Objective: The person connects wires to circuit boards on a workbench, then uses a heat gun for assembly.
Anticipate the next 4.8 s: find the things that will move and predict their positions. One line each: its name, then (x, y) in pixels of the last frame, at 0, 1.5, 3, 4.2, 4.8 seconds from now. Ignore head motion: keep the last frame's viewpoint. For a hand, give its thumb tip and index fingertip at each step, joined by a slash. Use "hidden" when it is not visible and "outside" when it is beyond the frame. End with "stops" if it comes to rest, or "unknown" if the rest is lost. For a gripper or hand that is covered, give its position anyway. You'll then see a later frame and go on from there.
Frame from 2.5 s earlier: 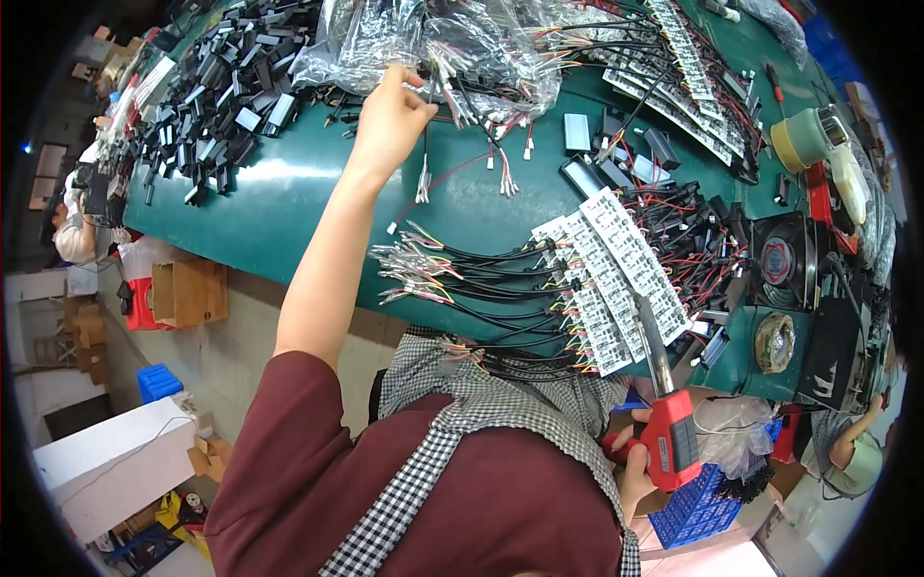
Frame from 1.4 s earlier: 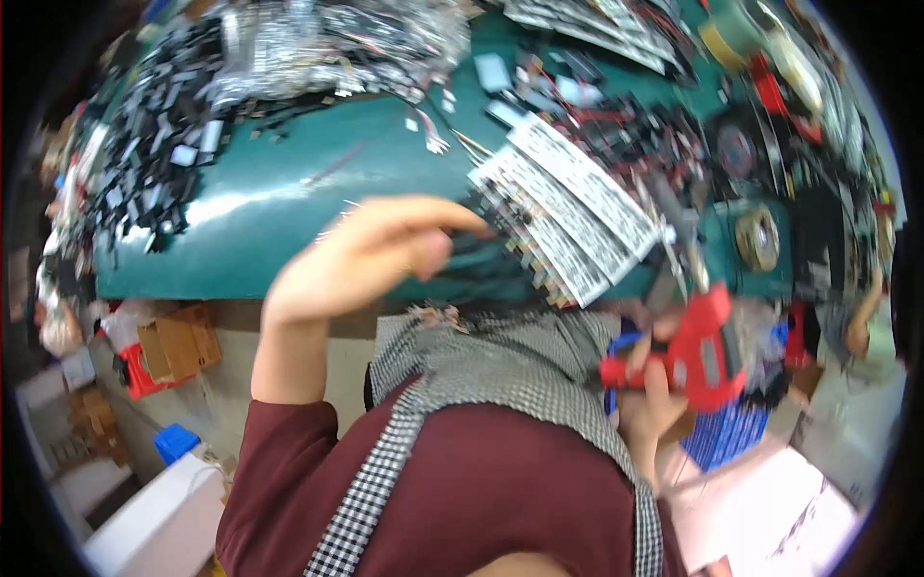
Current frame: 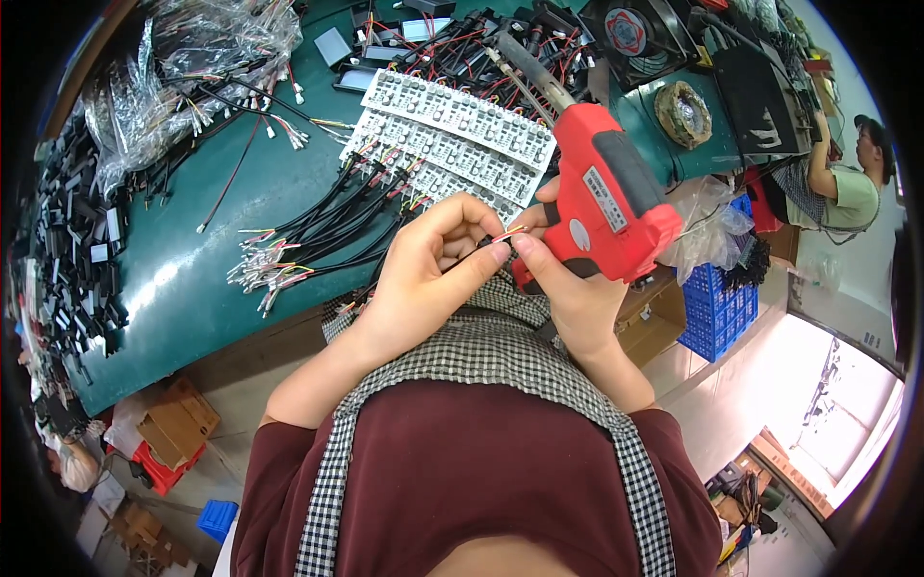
red soldering gun: (599, 180) (627, 212) (611, 253) (610, 256) (614, 262)
black cable with white connectors: (487, 242) (414, 187) (423, 174) stops
left hand: (504, 250)/(497, 235) (413, 210)/(420, 182) (429, 199)/(429, 191) (432, 202)/(436, 177) (433, 203)/(435, 179)
right hand: (526, 237)/(549, 186) (585, 267)/(580, 212) (575, 301)/(581, 247) (582, 304)/(582, 243) (573, 313)/(584, 259)

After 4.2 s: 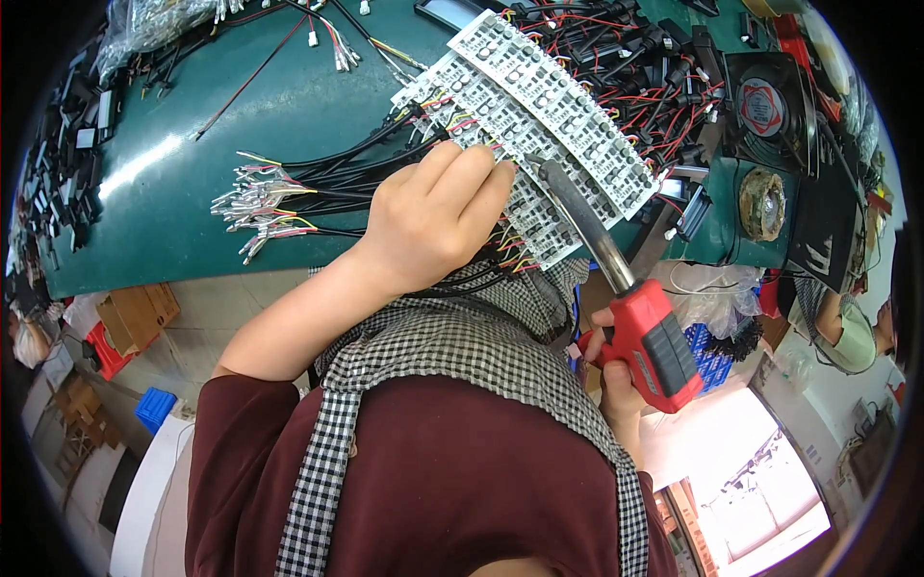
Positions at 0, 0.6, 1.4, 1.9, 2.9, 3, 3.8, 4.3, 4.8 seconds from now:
red soldering gun: (645, 325) (639, 320) (646, 327) (627, 328) (614, 329) (626, 338) (613, 328) (642, 343) (635, 331)
left hand: (485, 191)/(504, 166) (486, 192)/(501, 167) (493, 195)/(504, 174) (492, 193)/(503, 171) (489, 194)/(509, 168) (489, 195)/(512, 168) (487, 194)/(510, 168) (489, 191)/(512, 171) (503, 182)/(501, 181)
right hand: (601, 366)/(620, 292) (581, 354)/(610, 301) (596, 365)/(630, 292) (567, 357)/(605, 311) (557, 359)/(605, 304) (563, 364)/(609, 312) (556, 358)/(604, 304) (600, 372)/(600, 323) (583, 366)/(589, 325)

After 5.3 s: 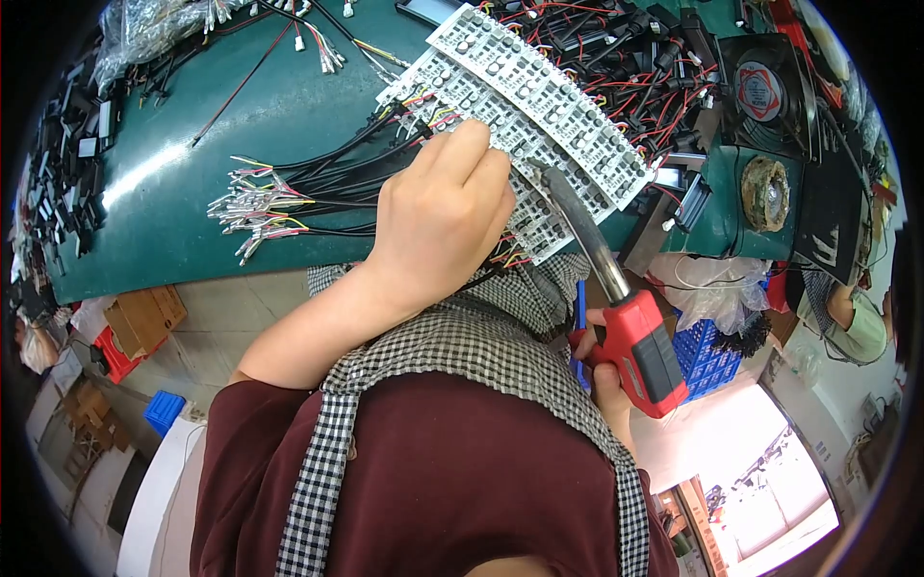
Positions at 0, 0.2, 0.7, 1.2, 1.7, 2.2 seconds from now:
red soldering gun: (638, 333) (642, 329) (654, 331) (662, 325) (792, 391) (742, 216)
black cable with white connectors: hidden hidden (207, 5) (205, 108) (212, 123) (502, 278)
left hand: (496, 177)/(487, 182) (489, 182)/(485, 184) (246, 10)/(247, 25) (208, 116)/(215, 130) (226, 47)/(224, 49) (501, 272)/(528, 245)
right hand: (582, 359)/(597, 311) (586, 372)/(594, 312) (605, 359)/(615, 309) (608, 363)/(627, 295) (698, 408)/(746, 337) (577, 267)/(648, 190)

